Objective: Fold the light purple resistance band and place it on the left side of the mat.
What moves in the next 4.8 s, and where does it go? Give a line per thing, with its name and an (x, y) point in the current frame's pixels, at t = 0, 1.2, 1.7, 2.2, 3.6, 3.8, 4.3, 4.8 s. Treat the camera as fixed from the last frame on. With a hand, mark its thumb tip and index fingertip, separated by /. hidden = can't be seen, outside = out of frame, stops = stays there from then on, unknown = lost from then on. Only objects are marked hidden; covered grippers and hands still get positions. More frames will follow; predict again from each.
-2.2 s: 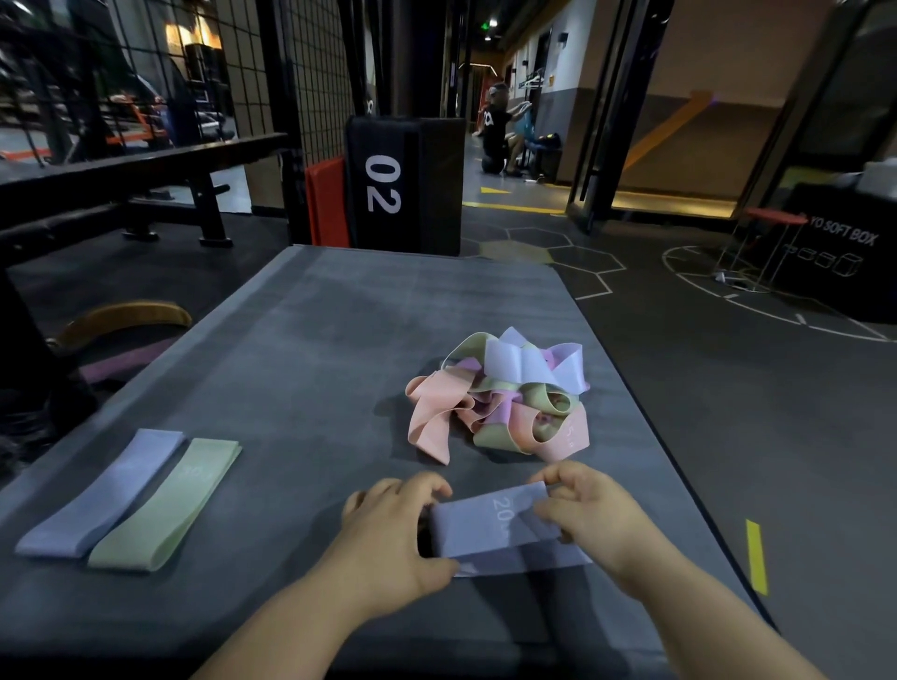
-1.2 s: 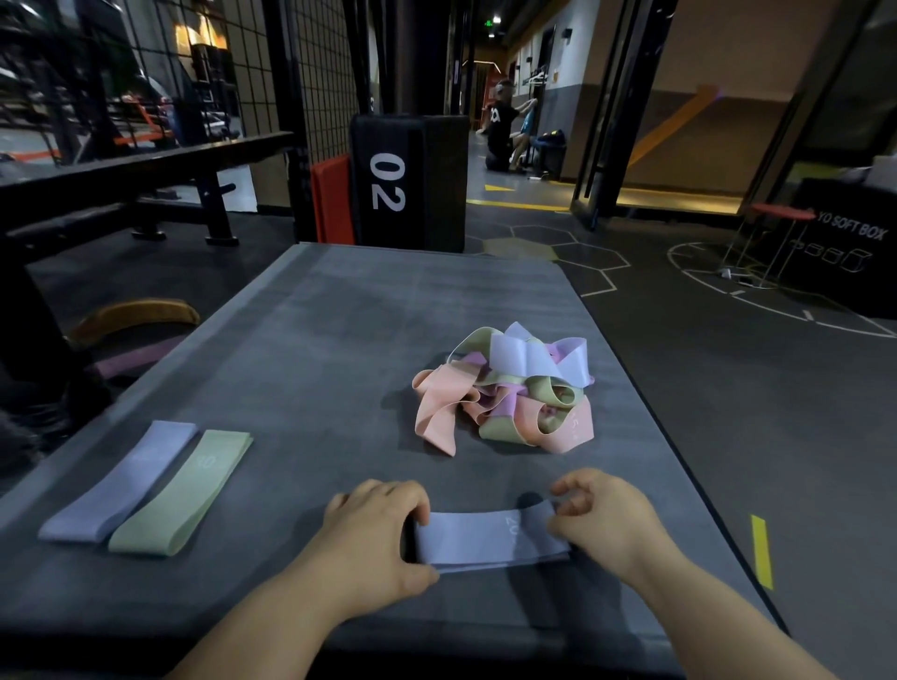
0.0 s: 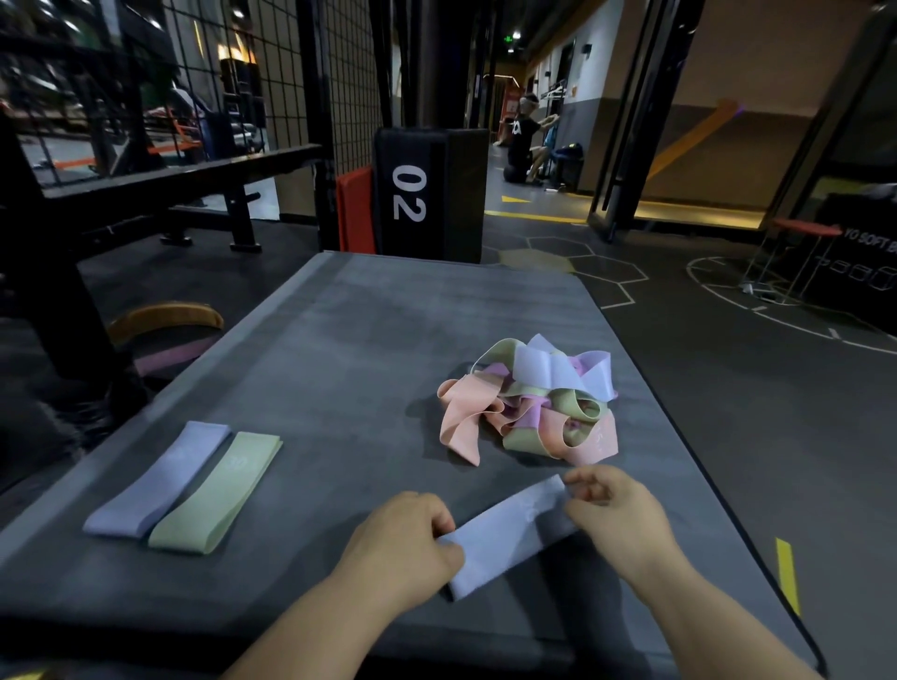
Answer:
light purple resistance band: (509, 534) (519, 546) (522, 547) (520, 543) (442, 514) (364, 489) (183, 457) (160, 468)
left hand: (448, 539)/(446, 539) (498, 577)/(519, 515) (509, 594)/(520, 521) (501, 558)/(480, 559) (406, 542)/(386, 551) (324, 523)/(310, 532) (114, 493)/(112, 508) (107, 492)/(93, 505)
right hand: (571, 507)/(562, 485) (543, 502)/(540, 462) (541, 509)/(545, 465) (562, 488)/(541, 469) (487, 467)/(495, 468) (414, 443)/(418, 449) (246, 408)/(248, 406) (223, 417)/(213, 415)

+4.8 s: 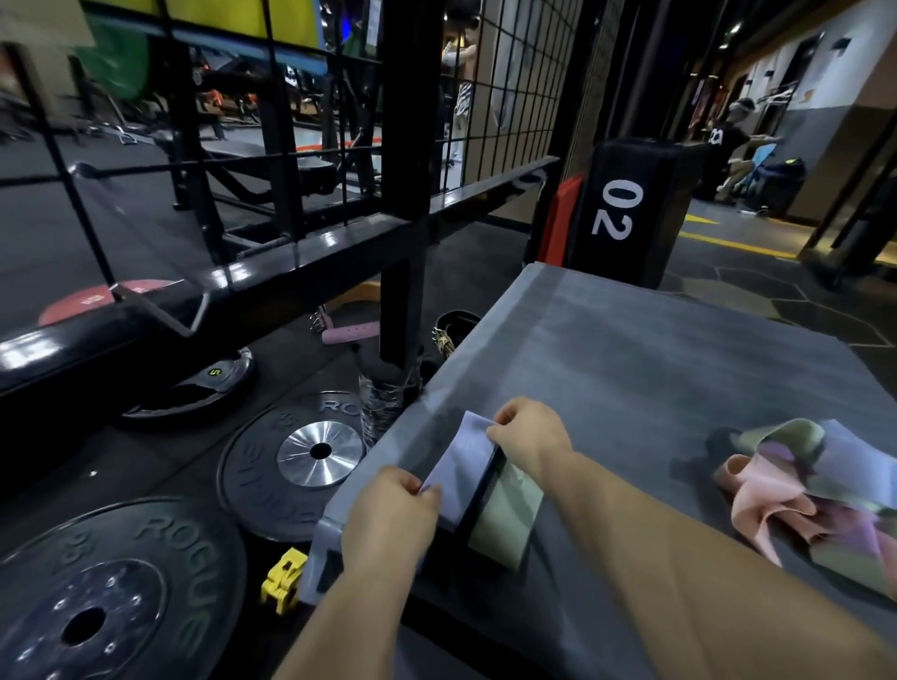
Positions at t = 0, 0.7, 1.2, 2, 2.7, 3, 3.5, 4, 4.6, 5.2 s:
light purple resistance band: (461, 468) (456, 482) (457, 479) (457, 476) (454, 479) (455, 475) (460, 474) (462, 474) (435, 467) (435, 467)
left hand: (431, 481)/(419, 489) (417, 501)/(409, 479) (419, 493)/(416, 483) (466, 527)/(427, 482) (461, 508)/(428, 478) (460, 489)/(430, 469) (478, 520)/(438, 464) (476, 520)/(438, 467) (554, 495)/(523, 448) (822, 639)/(783, 591)
right hand: (506, 431)/(499, 428) (501, 442)/(485, 442) (497, 441)/(479, 429) (488, 440)/(476, 408) (475, 457)/(467, 422) (474, 452)/(465, 416) (486, 470)/(476, 429) (484, 472)/(476, 431) (560, 477)/(552, 447) (872, 632)/(869, 615)

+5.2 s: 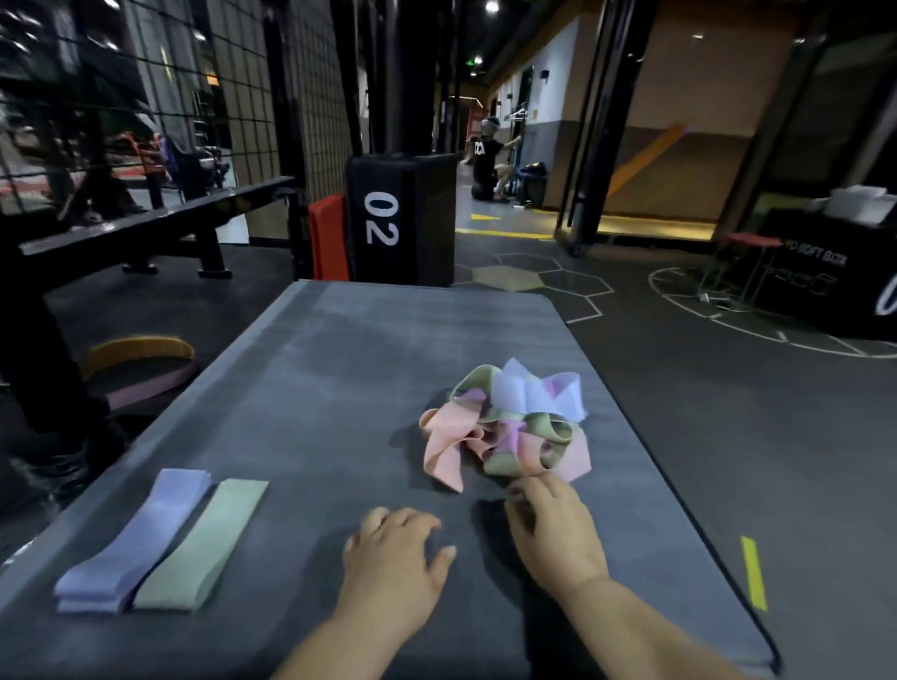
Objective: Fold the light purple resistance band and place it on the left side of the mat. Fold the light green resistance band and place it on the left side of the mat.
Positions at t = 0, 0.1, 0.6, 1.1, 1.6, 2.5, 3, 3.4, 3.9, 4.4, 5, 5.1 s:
light purple resistance band: (534, 393) (534, 393) (528, 396) (526, 402) (535, 351) (486, 539) (516, 545) (513, 553) (517, 576) stops
left hand: (455, 535)/(443, 509) (472, 519)/(461, 498) (502, 397)/(497, 377) (492, 383)/(493, 373) (459, 340)/(455, 343) (397, 550)/(374, 553) (410, 547)/(399, 560) (413, 534)/(400, 551) (429, 569)/(420, 562) (425, 584)/(429, 555) (507, 564)/(502, 529) (500, 563)/(498, 546)
right hand: (513, 511)/(513, 499) (520, 488)/(520, 486) (587, 393)/(588, 396) (577, 383)/(568, 378) (616, 322)/(610, 322) (592, 504)/(594, 510) (631, 505)/(658, 534) (636, 531)/(653, 558) (628, 552)/(630, 531) (638, 576)/(629, 552) (657, 569)/(620, 563) (643, 580)/(620, 568)

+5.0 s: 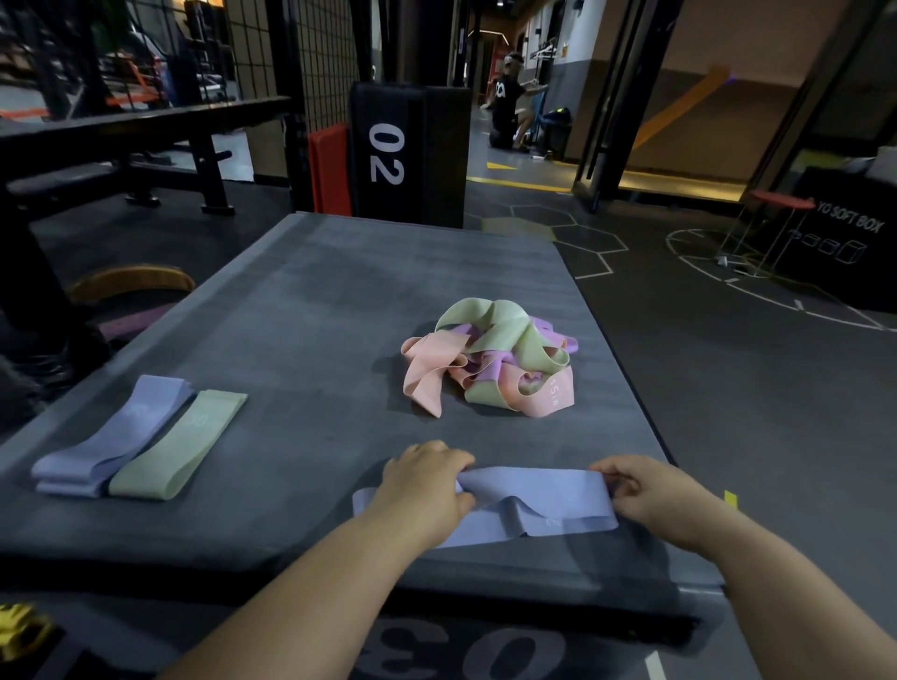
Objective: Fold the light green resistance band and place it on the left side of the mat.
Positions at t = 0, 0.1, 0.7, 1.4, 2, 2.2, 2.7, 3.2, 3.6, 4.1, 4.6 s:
light purple resistance band: (498, 502) (493, 501) (435, 502) (412, 486) (447, 475) (451, 472) (470, 460) (476, 459) (473, 459) (470, 475) (467, 478)
left hand: (474, 482)/(473, 451) (466, 479)/(468, 466) (349, 466)/(350, 460) (303, 467)/(316, 464) (335, 456)/(360, 447) (338, 455)/(359, 446) (340, 444)/(368, 439) (334, 450)/(365, 448) (346, 443)/(361, 454) (349, 456)/(326, 424) (331, 457)/(321, 466)
right hand: (623, 496)/(587, 487) (607, 505)/(586, 492) (535, 490)/(527, 483) (530, 484)/(530, 478) (559, 458)/(560, 456) (564, 472)/(559, 469) (588, 459)/(568, 455) (611, 462)/(579, 458) (604, 461)/(569, 464) (587, 458)/(583, 448) (593, 491)/(598, 458)

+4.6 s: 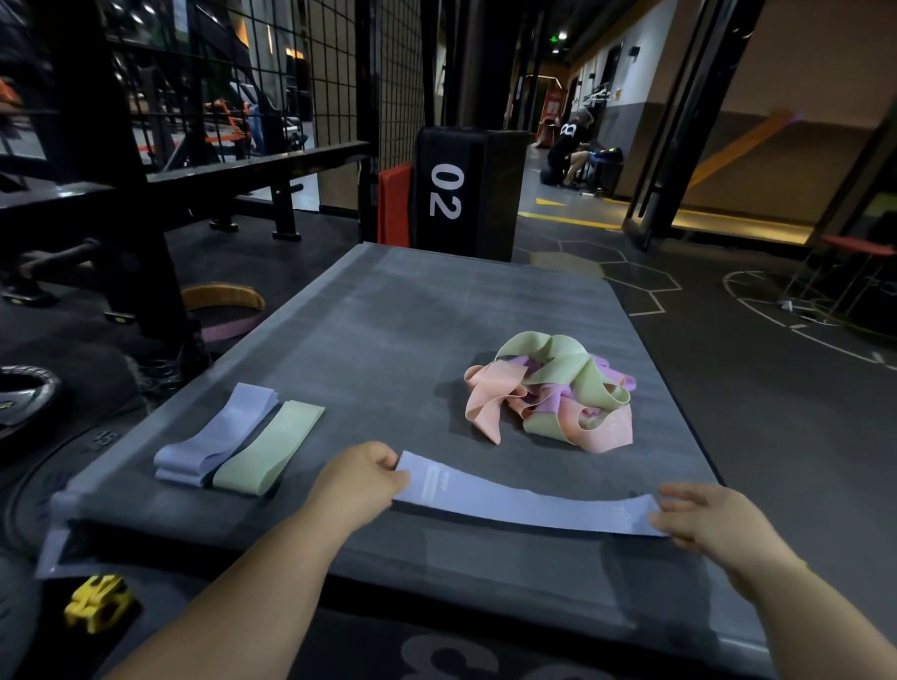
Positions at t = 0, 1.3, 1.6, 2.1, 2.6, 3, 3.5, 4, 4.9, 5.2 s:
light purple resistance band: (527, 506) (507, 519) (505, 522) (510, 522) (534, 508) (544, 504) (551, 515) (543, 528) stops
left hand: (402, 472)/(393, 479) (385, 493)/(372, 467) (387, 496)/(376, 471) (494, 494)/(478, 461) (539, 531)/(545, 466) (520, 525)/(515, 455) (502, 532)/(501, 476) (493, 540)/(492, 504) (493, 517)/(492, 491) (485, 518)/(484, 500)
right hand: (654, 534)/(659, 500) (634, 538)/(634, 527) (627, 539)/(624, 525) (546, 498)/(539, 512) (531, 507)/(548, 527) (580, 499)/(580, 508) (603, 510)/(608, 510) (599, 534)/(607, 525) (603, 527)/(599, 511) (612, 520)/(601, 512)

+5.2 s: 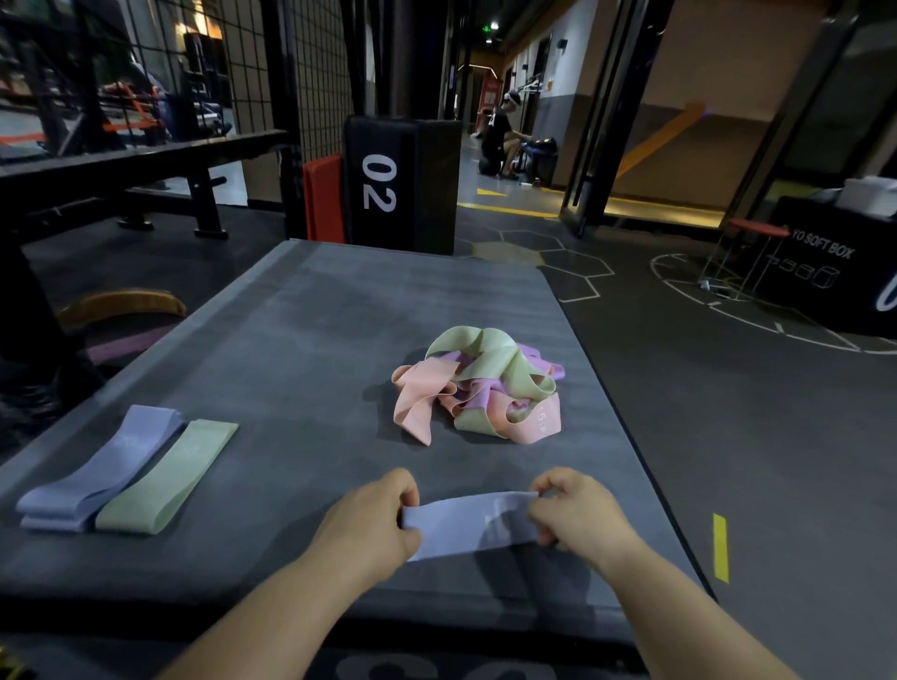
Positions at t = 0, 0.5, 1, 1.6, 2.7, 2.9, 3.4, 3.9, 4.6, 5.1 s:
light purple resistance band: (471, 524) (489, 495) (487, 504) (483, 515) (477, 520) (477, 520) (479, 519) (479, 515) (344, 479) (166, 439)
left hand: (412, 526)/(409, 508) (430, 518)/(435, 519) (438, 544)/(454, 542) (456, 537)/(473, 508) (449, 547)/(462, 495) (448, 545)/(464, 503) (444, 524)/(435, 505) (440, 528)/(426, 516) (302, 509)/(280, 523) (113, 461)/(91, 484)
right hand: (539, 512)/(529, 504) (538, 489)/(539, 483) (536, 481)/(520, 456) (534, 485)/(516, 459) (503, 500)/(507, 457) (523, 485)/(507, 456) (527, 486)/(534, 476) (525, 482)/(535, 489) (393, 434)/(403, 441) (229, 397)/(240, 398)

